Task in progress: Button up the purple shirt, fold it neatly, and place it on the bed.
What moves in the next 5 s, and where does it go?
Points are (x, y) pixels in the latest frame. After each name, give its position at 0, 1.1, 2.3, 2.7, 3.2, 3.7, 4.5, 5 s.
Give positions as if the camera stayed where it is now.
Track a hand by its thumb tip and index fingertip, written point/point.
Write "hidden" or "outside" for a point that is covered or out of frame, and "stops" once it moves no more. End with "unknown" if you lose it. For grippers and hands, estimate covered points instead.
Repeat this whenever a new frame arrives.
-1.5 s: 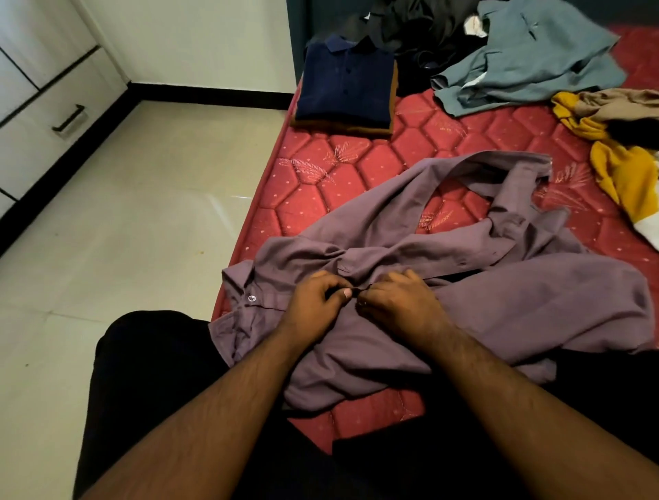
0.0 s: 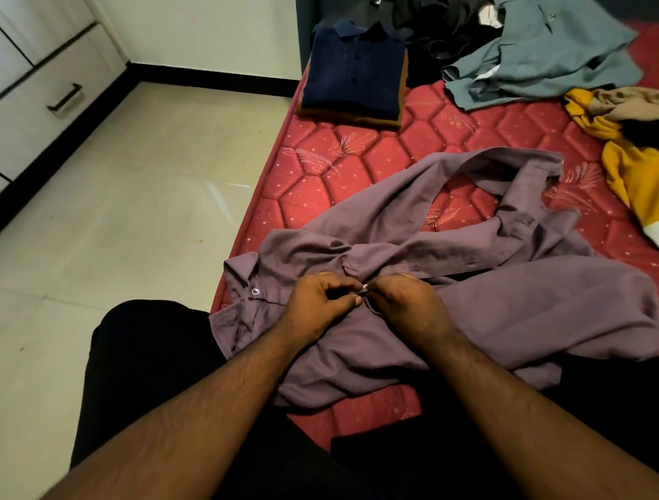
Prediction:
purple button-up shirt: (438, 274) (432, 271) (429, 279) (425, 274) (420, 279) (418, 281) (415, 288) (411, 286)
left hand: (359, 298)/(361, 284) (349, 312)/(344, 265) (396, 289)/(403, 288) (395, 277)/(401, 276) (396, 286)/(403, 277) (397, 285)/(403, 274) (389, 299)/(381, 298) (368, 302)/(358, 297)
right hand: (371, 290)/(377, 295) (393, 296)/(410, 287) (415, 300)/(412, 295) (410, 289)/(409, 282) (405, 289)/(406, 285) (407, 284)/(419, 286) (422, 275)/(436, 275) (426, 313)/(411, 306)

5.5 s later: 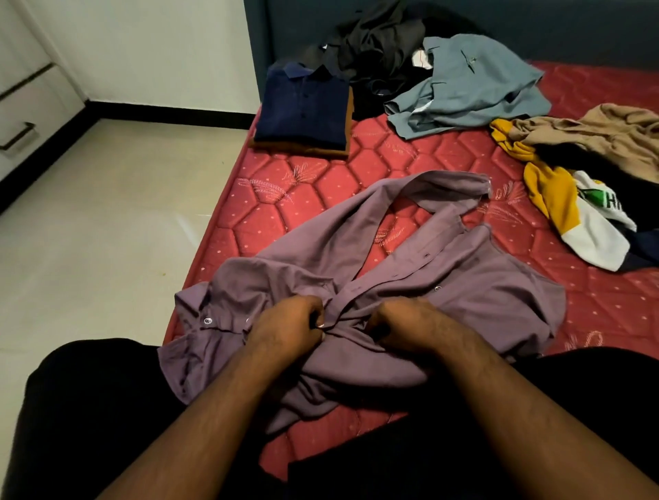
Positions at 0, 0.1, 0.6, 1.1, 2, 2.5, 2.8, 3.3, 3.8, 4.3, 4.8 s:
purple button-up shirt: (358, 304) (360, 304) (361, 302) (365, 310) (361, 318) (364, 321) (366, 321) (364, 323) (347, 321) stops
left hand: (323, 326)/(318, 318) (335, 315)/(323, 301) (342, 275)/(348, 280) (361, 297)/(369, 292) (363, 304)/(365, 293) (362, 311)/(366, 296) (364, 315)/(366, 301) (358, 313)/(369, 303) (315, 330)/(323, 319) (336, 307)/(343, 307) (358, 302)/(360, 295)
right hand: (378, 338)/(362, 333) (371, 333)/(365, 328) (384, 292)/(374, 280) (379, 294)/(369, 286) (377, 303)/(369, 299) (370, 306)/(363, 297) (370, 312)/(358, 299) (368, 305)/(379, 310) (376, 335)/(367, 325) (369, 309)/(369, 306) (365, 307)/(367, 302)

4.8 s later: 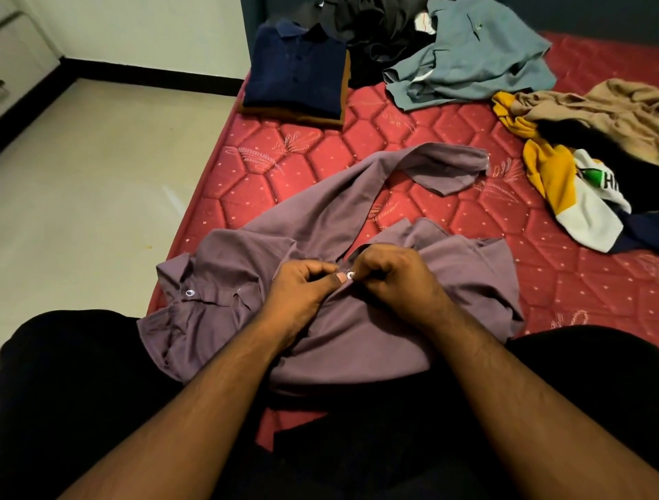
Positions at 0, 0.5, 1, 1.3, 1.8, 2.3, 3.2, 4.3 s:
purple button-up shirt: (338, 297) (341, 308) (345, 303) (337, 297) (350, 304) (336, 294) (336, 298) (348, 306)
left hand: (347, 277)/(349, 270) (351, 288)/(351, 277) (340, 286)/(341, 287) (313, 290)/(326, 280) (359, 273)/(355, 259) (331, 260)/(333, 265) (343, 268)/(346, 262) (349, 278)/(345, 285)
right hand: (355, 282)/(357, 278) (353, 286)/(350, 276) (347, 289)/(353, 288) (370, 282)/(377, 279) (375, 300)/(377, 302) (364, 267)/(355, 266) (361, 269)/(354, 269) (364, 274)/(368, 279)

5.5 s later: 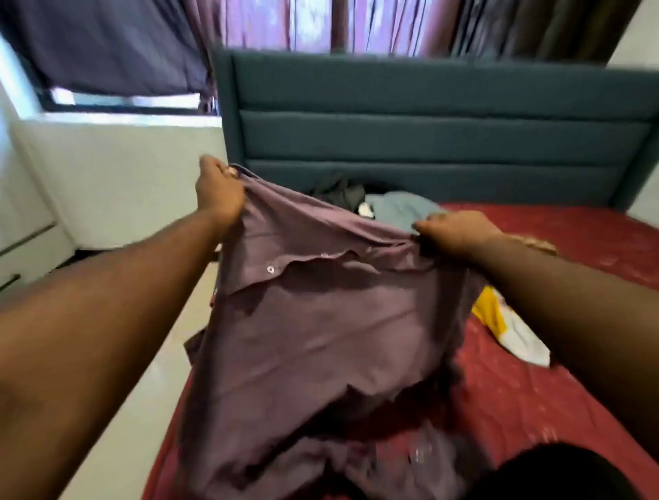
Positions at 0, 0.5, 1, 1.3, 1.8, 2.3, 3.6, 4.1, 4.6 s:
purple button-up shirt: (324, 325) (348, 219) (355, 294) (347, 299) (347, 301) (345, 298) (331, 88) (357, 141) (372, 133)
left hand: (227, 169)/(230, 168) (272, 266)/(277, 252) (305, 339)/(312, 331) (307, 331)/(305, 320) (327, 333)/(318, 324) (288, 354)/(282, 350) outside outside (271, 55)/(254, 81)
right hand: (422, 242)/(416, 233) (471, 246)/(467, 229) (377, 344)/(370, 344) (368, 319)/(363, 314) (378, 305)/(378, 306) (418, 307)/(427, 302) outside (583, 34)/(575, 40) (543, 129)/(542, 132)

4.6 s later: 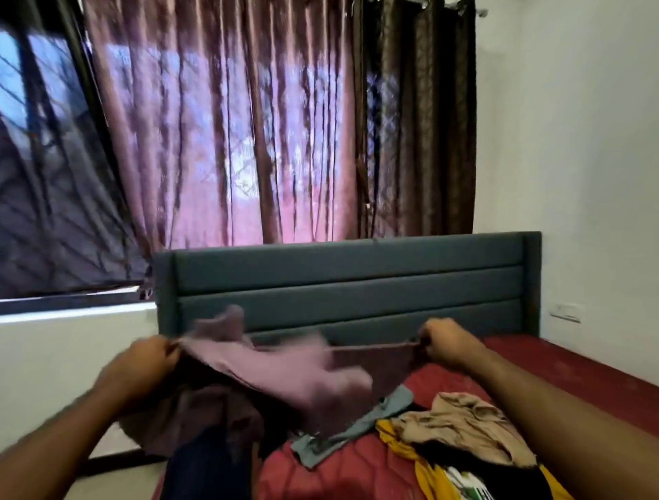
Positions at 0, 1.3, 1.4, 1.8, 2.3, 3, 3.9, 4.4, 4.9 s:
purple button-up shirt: (283, 381) (271, 345) (264, 313) (242, 377) outside outside outside outside outside
left hand: (186, 326)/(171, 344) (167, 240)/(156, 239) (154, 203)/(140, 203) (116, 359)/(103, 350) outside outside outside outside outside
right hand: (425, 358)/(426, 358) (391, 249)/(394, 254) (393, 222)/(396, 226) (429, 314)/(434, 317) outside outside outside outside outside

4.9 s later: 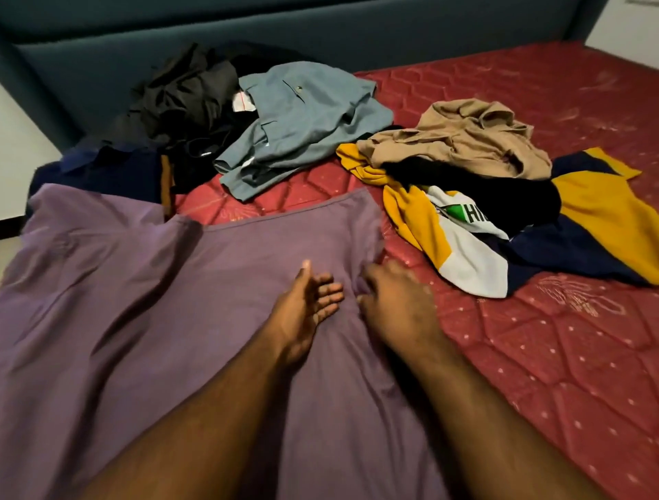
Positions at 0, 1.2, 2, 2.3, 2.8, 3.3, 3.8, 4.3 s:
purple button-up shirt: (211, 335) (223, 340) (243, 333) (254, 326) (256, 321) (269, 301) (260, 310) (235, 346)
left hand: (308, 262)/(334, 273) (319, 281)/(321, 290) (363, 276)/(359, 254) (396, 313)/(382, 275) (463, 330)/(443, 283) (254, 226)/(242, 210) (257, 225)/(251, 209) (384, 386)/(367, 351)
right hand: (361, 292)/(361, 275) (425, 279)/(405, 277) (431, 298)/(438, 279) (450, 283)/(434, 269) (448, 233)/(443, 231) (359, 205)/(351, 196) (350, 204)/(347, 175) (435, 332)/(454, 321)

